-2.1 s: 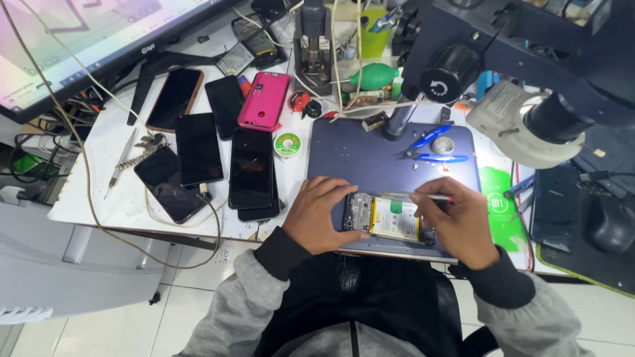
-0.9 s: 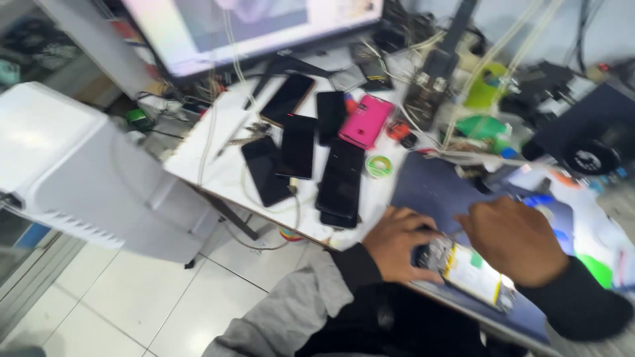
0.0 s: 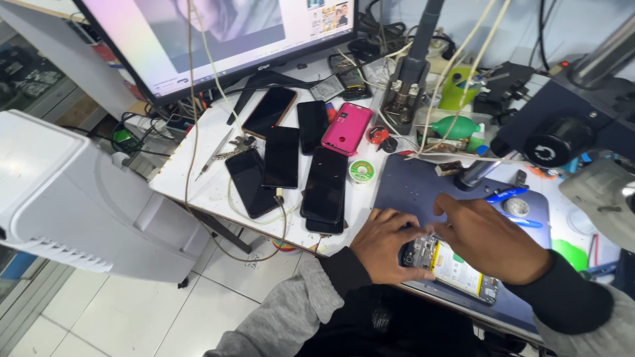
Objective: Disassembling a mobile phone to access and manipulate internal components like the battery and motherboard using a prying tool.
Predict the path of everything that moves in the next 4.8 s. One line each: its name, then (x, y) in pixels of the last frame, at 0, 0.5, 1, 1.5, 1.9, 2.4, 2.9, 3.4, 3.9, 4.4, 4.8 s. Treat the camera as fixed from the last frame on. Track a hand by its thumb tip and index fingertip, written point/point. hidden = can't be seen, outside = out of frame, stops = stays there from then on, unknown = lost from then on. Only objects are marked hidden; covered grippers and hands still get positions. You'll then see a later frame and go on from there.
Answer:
thin silver screwdriver with red cap: (435, 228) (457, 236) (479, 244) (463, 242) (448, 232) (442, 230) (436, 228) (430, 226) (456, 226) (451, 235) (447, 234)
opened phone with exposed battery: (451, 268) (454, 268) (458, 267) (456, 265) (457, 266) (447, 265) (454, 268) (461, 268) (468, 267) stops
left hand: (431, 279)/(431, 233) (427, 241)/(427, 236) (426, 208)/(426, 212) (414, 227)/(422, 224) (417, 249)/(420, 232) (417, 250)/(415, 232) (416, 251)/(413, 231) (416, 246)/(416, 230) (423, 231)/(424, 227) (417, 199)/(414, 199) (412, 221)/(409, 224)
right hand: (435, 226)/(441, 222) (457, 230)/(441, 223) (484, 247)/(480, 246) (461, 241)/(458, 242) (454, 229)/(450, 232) (433, 221)/(435, 228) (431, 227)/(426, 217) (442, 224)/(429, 215) (468, 226)/(460, 225) (450, 235)/(448, 235) (435, 231)/(436, 241)

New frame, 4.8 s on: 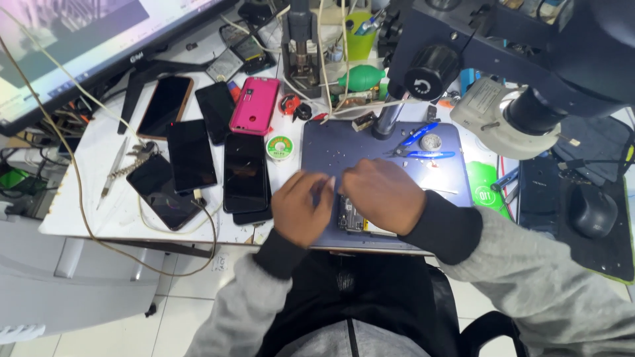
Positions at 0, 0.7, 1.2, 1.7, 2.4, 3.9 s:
thin silver screwdriver with red cap: (365, 187) (356, 186) (350, 186) (384, 188) (383, 192) hidden
right hand: (355, 187)/(359, 196) (345, 182)/(347, 187) (355, 185)/(351, 190) (387, 191)/(381, 188) (386, 193)/(382, 194) (375, 203)/(365, 201)

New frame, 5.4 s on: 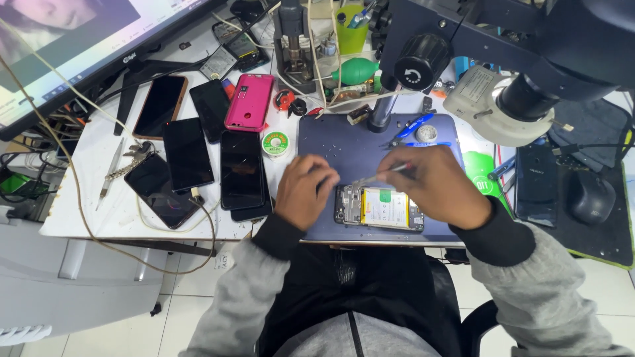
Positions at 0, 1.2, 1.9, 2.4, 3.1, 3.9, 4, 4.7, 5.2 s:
thin silver screwdriver with red cap: (382, 175) hidden hidden (348, 206) (394, 205) (379, 206) (376, 207) (356, 212) (341, 216)
left hand: (337, 178)/(335, 178) (351, 225)/(344, 200) (348, 223)/(337, 205) (342, 224)/(339, 212) (341, 211)/(336, 212) (337, 212)/(333, 211) (336, 210)/(332, 209) (334, 212)/(330, 211) (336, 212)/(329, 215)
right hand: (385, 175)/(379, 173) (352, 199)/(347, 204) (343, 210)/(331, 203) (349, 206)/(339, 199) (391, 205)/(389, 204) (378, 202)/(377, 205) (372, 202)/(367, 203) (349, 212)/(339, 210) (350, 213)/(341, 202)

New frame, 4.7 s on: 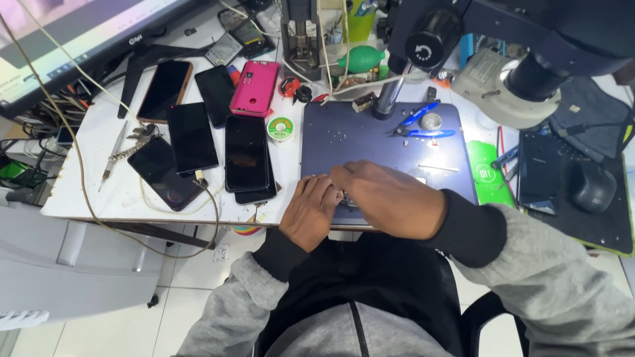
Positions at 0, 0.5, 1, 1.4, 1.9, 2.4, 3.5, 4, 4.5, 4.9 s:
thin silver screwdriver with red cap: (364, 194) (349, 197) (383, 183) (435, 168) (430, 175) stops
left hand: (341, 197)/(336, 196) (343, 195)/(336, 199) (343, 198)/(339, 198) (335, 193)/(335, 200) (335, 191)/(337, 197) (345, 194)/(341, 192) (347, 193)/(342, 194) (348, 193)/(343, 195) (334, 145)/(331, 149) (340, 147)/(343, 140)
right hand: (358, 192)/(348, 191) (359, 193)/(349, 183) (386, 184)/(372, 181) (436, 166)/(434, 167) (433, 170)/(431, 176) (427, 172)/(426, 171) (428, 171)/(428, 170) (428, 172)/(427, 172) stops

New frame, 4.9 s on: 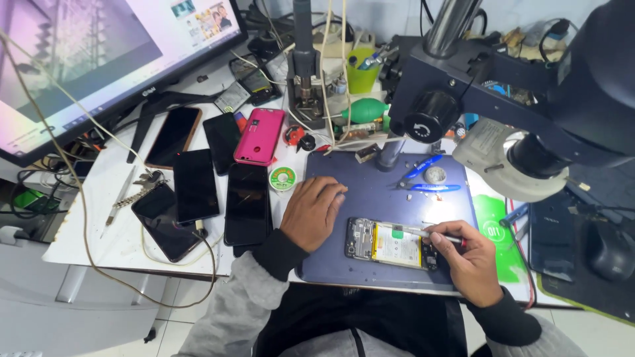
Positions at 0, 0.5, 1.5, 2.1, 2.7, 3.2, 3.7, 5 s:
thin silver screwdriver with red cap: (430, 234) (431, 232) (437, 226) (437, 226) (436, 225) (440, 225) (471, 221) (401, 237)
opened phone with exposed battery: (391, 244) (391, 244) (389, 241) (389, 241) (389, 241) (389, 241) (389, 241) (365, 248)
gray motherboard cover plate: (360, 238) (361, 239) (361, 245) (360, 242) (359, 241) (354, 210) (338, 180) (338, 180)
left hand: (340, 201)/(343, 193) (374, 262)/(376, 229) (348, 277)/(369, 236) (350, 277)/(367, 236) (352, 275)/(360, 237) (360, 232)/(366, 198) (390, 266)/(384, 222) (397, 270)/(398, 237)
right hand: (433, 234)/(431, 233) (432, 229)/(430, 228) (445, 223)/(443, 222) (442, 222)/(441, 222) (442, 222)/(441, 222) (444, 221)/(443, 220) (469, 218)/(474, 220) (414, 237)/(417, 240)

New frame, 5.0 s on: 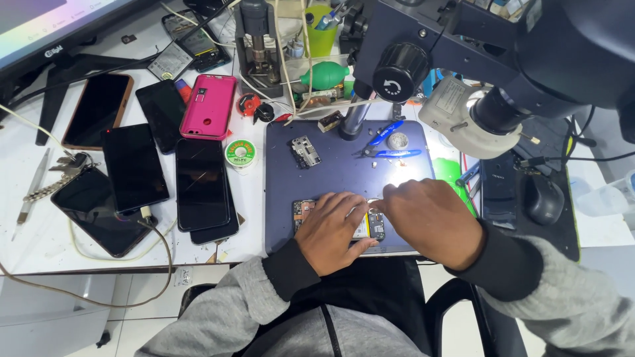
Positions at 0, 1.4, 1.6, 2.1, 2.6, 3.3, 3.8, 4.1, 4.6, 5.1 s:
thin silver screwdriver with red cap: (375, 205) (388, 205) (393, 203) (397, 189) (383, 192) (381, 192) (387, 188) (389, 191) (396, 193) (389, 194)
left hand: (372, 238)/(372, 205) (374, 240)/(367, 205) (374, 230)/(369, 206) (322, 172)/(317, 171) (351, 201)/(345, 185) (372, 232)/(358, 201) (373, 231)/(359, 200) (367, 212)/(363, 197) (371, 213)/(371, 200) (370, 213)/(370, 200)
right hand: (388, 204)/(391, 207) (398, 209)/(380, 190) (403, 204)/(393, 202) (406, 187)/(401, 191) (386, 181)/(397, 189) (389, 187)/(379, 180) (394, 191)/(379, 180) (398, 193)/(387, 192) (408, 184)/(408, 195) (397, 187)/(403, 186)

